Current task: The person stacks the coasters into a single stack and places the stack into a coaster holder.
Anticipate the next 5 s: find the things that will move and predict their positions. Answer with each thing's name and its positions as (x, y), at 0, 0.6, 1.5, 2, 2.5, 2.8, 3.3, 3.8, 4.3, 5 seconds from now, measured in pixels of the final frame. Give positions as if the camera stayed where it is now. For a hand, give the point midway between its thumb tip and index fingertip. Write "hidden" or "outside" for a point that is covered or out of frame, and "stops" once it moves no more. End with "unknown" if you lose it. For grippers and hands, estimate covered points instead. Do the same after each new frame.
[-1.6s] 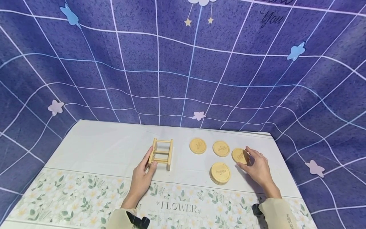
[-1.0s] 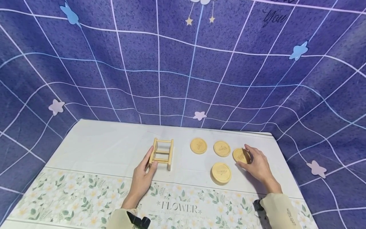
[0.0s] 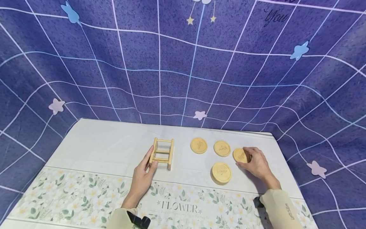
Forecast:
round wooden coaster: (241, 156) (241, 156) (241, 157) (243, 157) (243, 158) (242, 158) (241, 159) (239, 161) (238, 163) (235, 165)
right hand: (237, 156) (236, 156) (237, 157) (238, 157) (238, 158) (237, 158) (235, 159) (233, 160) (232, 163) (230, 165)

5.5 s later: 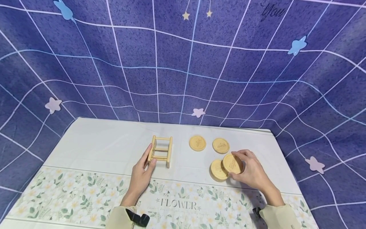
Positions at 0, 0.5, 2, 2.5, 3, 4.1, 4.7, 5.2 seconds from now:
round wooden coaster: (232, 163) (230, 165) (224, 167) (222, 167) stops
right hand: (227, 163) (225, 164) (218, 166) (217, 167) (216, 167) (216, 168) (215, 167) (215, 164)

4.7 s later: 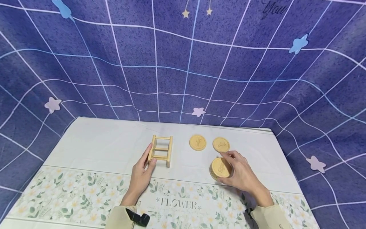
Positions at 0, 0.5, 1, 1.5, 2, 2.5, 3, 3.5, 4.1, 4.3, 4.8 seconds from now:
right hand: (215, 166) (215, 163) (218, 158) (220, 154) (222, 151) (226, 149) (226, 148) (225, 146) (222, 147) stops

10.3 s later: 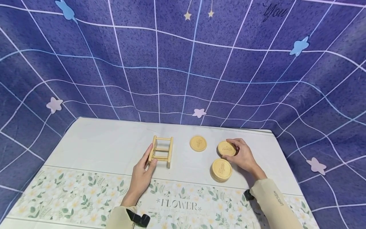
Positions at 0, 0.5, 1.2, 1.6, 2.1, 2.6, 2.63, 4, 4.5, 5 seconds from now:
round wooden coaster: (226, 149) (228, 148) (228, 149) (228, 150) (227, 153) (226, 155) (226, 155) (225, 160) (225, 161) (224, 163)
right hand: (220, 148) (222, 148) (222, 148) (222, 149) (221, 152) (219, 154) (219, 154) (218, 160) (217, 162) (217, 164)

